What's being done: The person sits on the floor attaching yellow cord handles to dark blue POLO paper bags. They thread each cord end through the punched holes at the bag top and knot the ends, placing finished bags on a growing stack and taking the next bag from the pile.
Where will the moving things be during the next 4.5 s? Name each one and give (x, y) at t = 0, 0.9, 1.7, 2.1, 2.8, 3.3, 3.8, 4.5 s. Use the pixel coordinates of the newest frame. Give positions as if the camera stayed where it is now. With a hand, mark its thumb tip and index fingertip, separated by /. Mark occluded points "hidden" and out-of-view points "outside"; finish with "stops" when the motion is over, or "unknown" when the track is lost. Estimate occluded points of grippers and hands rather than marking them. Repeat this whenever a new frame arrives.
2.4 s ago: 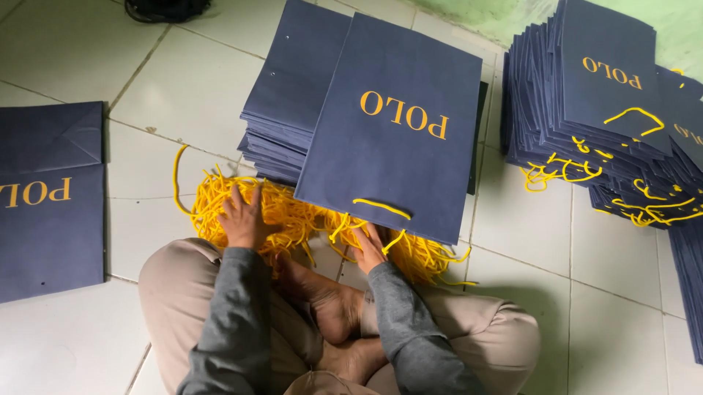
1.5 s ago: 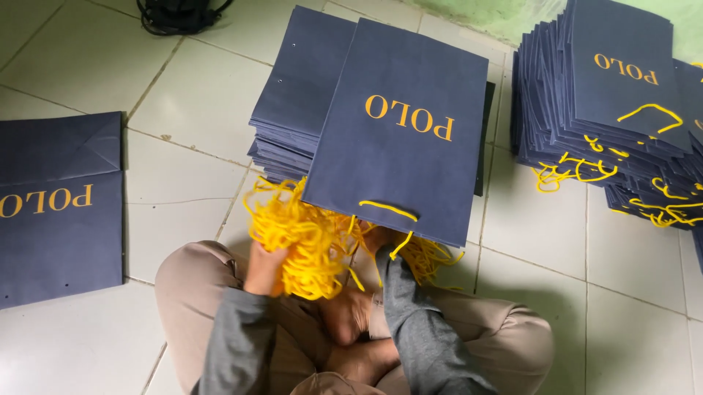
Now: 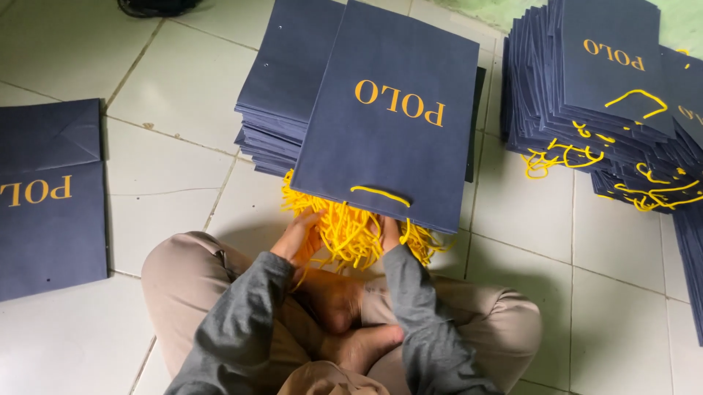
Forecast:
left hand: (322, 213)/(319, 209) (336, 235)/(343, 229) (324, 265)/(323, 235) (316, 253)/(312, 254) (320, 231)/(327, 217) (316, 239)/(319, 237) (315, 217)/(320, 218) (352, 203)/(364, 216)
right hand: (378, 210)/(369, 203) (344, 272)/(367, 229) (357, 265)/(358, 225) (353, 276)/(371, 283) (343, 237)/(340, 218) (394, 245)/(400, 237) (377, 271)/(368, 260) (364, 194)/(365, 192)

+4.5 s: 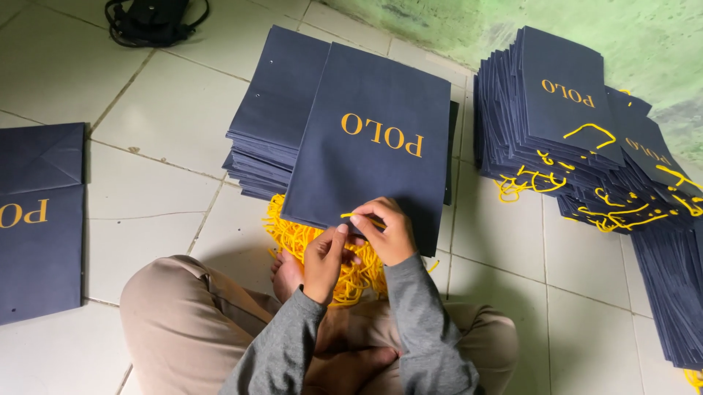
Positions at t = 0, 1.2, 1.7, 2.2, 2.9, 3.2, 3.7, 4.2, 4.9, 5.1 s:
dark blue POLO paper bag with yellow handles: (371, 147) (369, 149) (369, 150) (372, 147) (474, 202) (521, 249) (509, 228) (511, 224) (492, 239) (500, 235)
left hand: (342, 227)/(354, 240) (356, 231)/(363, 240) (361, 238)/(361, 243) (285, 222)/(286, 217) (404, 267)/(396, 224) (466, 292)/(456, 258) (470, 252)/(449, 235) (471, 243)/(452, 230) (413, 294)/(403, 286) (419, 294)/(410, 284)
right hand: (354, 219)/(355, 216) (380, 224)/(382, 206) (428, 210)/(422, 209) (451, 257)/(449, 247) (526, 297)/(522, 290) (563, 323)/(553, 313) (549, 285)/(550, 280) (541, 282)/(551, 277) (525, 297)/(547, 301) (535, 288)/(556, 290)

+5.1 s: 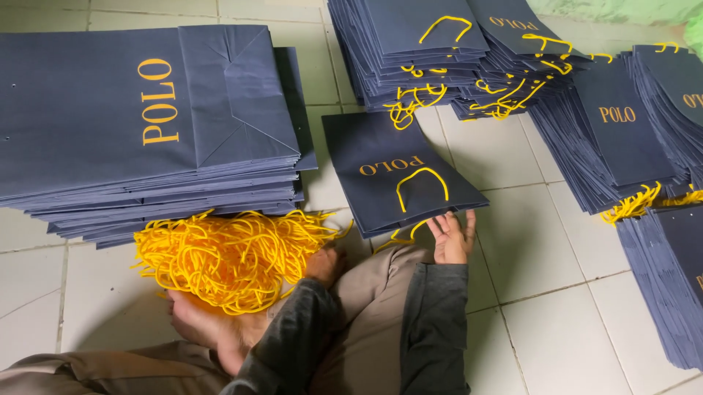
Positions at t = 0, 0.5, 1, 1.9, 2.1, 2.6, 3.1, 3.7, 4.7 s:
dark blue POLO paper bag with yellow handles: (398, 173) (394, 172) (395, 174) (379, 183) (379, 183) (382, 194) (390, 200) (346, 223) (346, 223)
dark blue POLO paper bag with folded base: (145, 108) (145, 108) (145, 108) (145, 108) (145, 108) (145, 108) (145, 108) (145, 108) (195, 160)
left hand: (350, 260)/(339, 253) (369, 256)/(369, 251) (348, 250)/(345, 255) (229, 277)/(230, 264) (222, 271)/(224, 259) (198, 266)/(204, 253) (200, 270)/(202, 259) (23, 220)/outside (103, 302)/(70, 287)
right hand: (448, 212)/(469, 205) (447, 211)/(465, 204) (447, 215)/(466, 210) (364, 260)/(360, 248) (318, 328)/(325, 306) (351, 259)/(359, 224) (362, 256)/(370, 227) (142, 203)/(111, 181) (195, 248)/(160, 257)

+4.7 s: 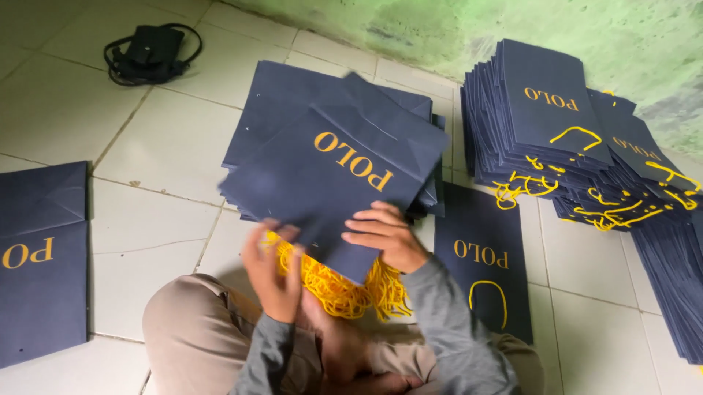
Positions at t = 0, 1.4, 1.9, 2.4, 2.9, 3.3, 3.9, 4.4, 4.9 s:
dark blue POLO paper bag with folded base: (338, 176) (365, 170) (359, 167) (359, 167) (364, 169) (363, 168) (360, 171) stops
single yellow cord: hidden hidden (375, 294) (381, 309) (410, 300) (351, 227) hidden hidden hidden
left hand: (305, 253)/(293, 234) (341, 278)/(346, 262) (348, 287)/(351, 277) (354, 289)/(361, 287) (334, 267)/(336, 251) (344, 247)/(342, 234) (350, 257)/(343, 241) (347, 254)/(343, 238) (340, 254)/(347, 243)
right hand: (368, 238)/(345, 235) (357, 298)/(357, 288) (402, 298)/(400, 290) (411, 317)/(410, 308) (445, 280)/(440, 270) (353, 231)/(350, 214) (348, 238)/(343, 237) stops

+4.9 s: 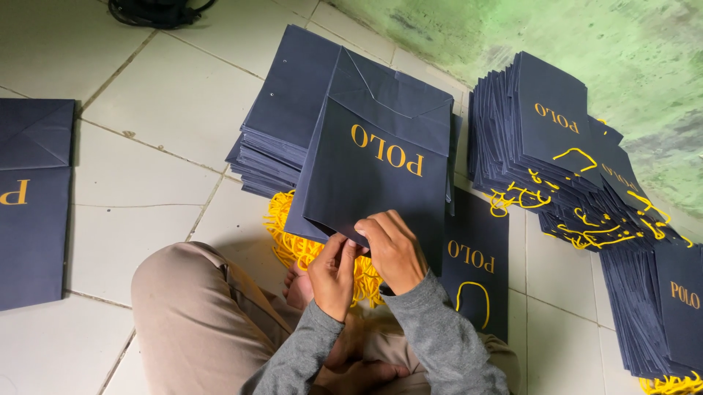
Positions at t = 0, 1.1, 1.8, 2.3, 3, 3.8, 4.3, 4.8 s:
single yellow cord: hidden (342, 234) (385, 238) (385, 217) (376, 218) (373, 201) (378, 204) (372, 194)
left hand: (350, 240)/(358, 231) (319, 299)/(331, 300) (355, 236)/(363, 237) (368, 250)/(360, 230) (366, 252)/(364, 235) (369, 258)/(365, 233) (367, 257)/(367, 235) (372, 246)/(367, 233)
right hand: (362, 225)/(357, 227) (362, 234)/(359, 210) (437, 266)/(431, 258) (405, 246)/(403, 238) (390, 249)/(386, 243) (379, 243)/(386, 248) (379, 245)/(385, 249) (378, 231)/(388, 250)

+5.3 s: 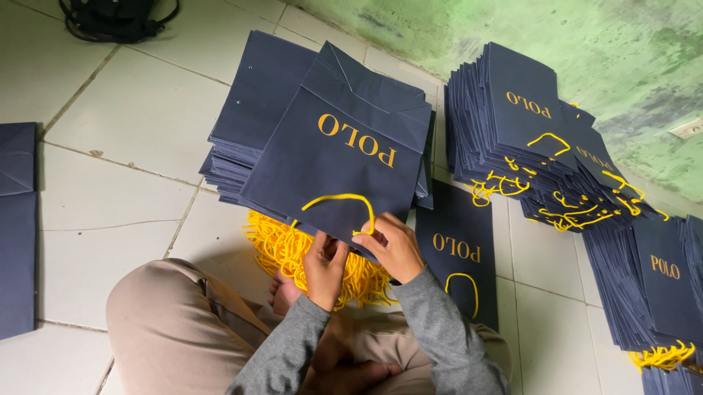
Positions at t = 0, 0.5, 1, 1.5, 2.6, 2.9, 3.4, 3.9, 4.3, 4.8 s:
dark blue POLO paper bag with folded base: (346, 151) (345, 152) (347, 152) (346, 152) (343, 132) stops
single yellow cord: (344, 196) (340, 199) (347, 191) (349, 195) (337, 198) (339, 196) (334, 195) (328, 200) stops
left hand: (345, 241)/(341, 228) (348, 242)/(340, 223) (345, 243)/(343, 228) (350, 239)/(344, 225) (336, 257)/(351, 257) (340, 253)/(348, 240) (339, 245)/(342, 241) (340, 248)/(340, 241) (332, 242)/(336, 240) (327, 239)/(330, 237)
right hand: (356, 234)/(363, 235) (360, 234)/(355, 232) (359, 237)/(358, 233) (365, 256)/(372, 217) (362, 273)/(358, 261) (352, 276)/(350, 268) (356, 241)/(348, 234) (346, 235)/(345, 232) (343, 240)/(340, 235) (342, 240)/(356, 213)

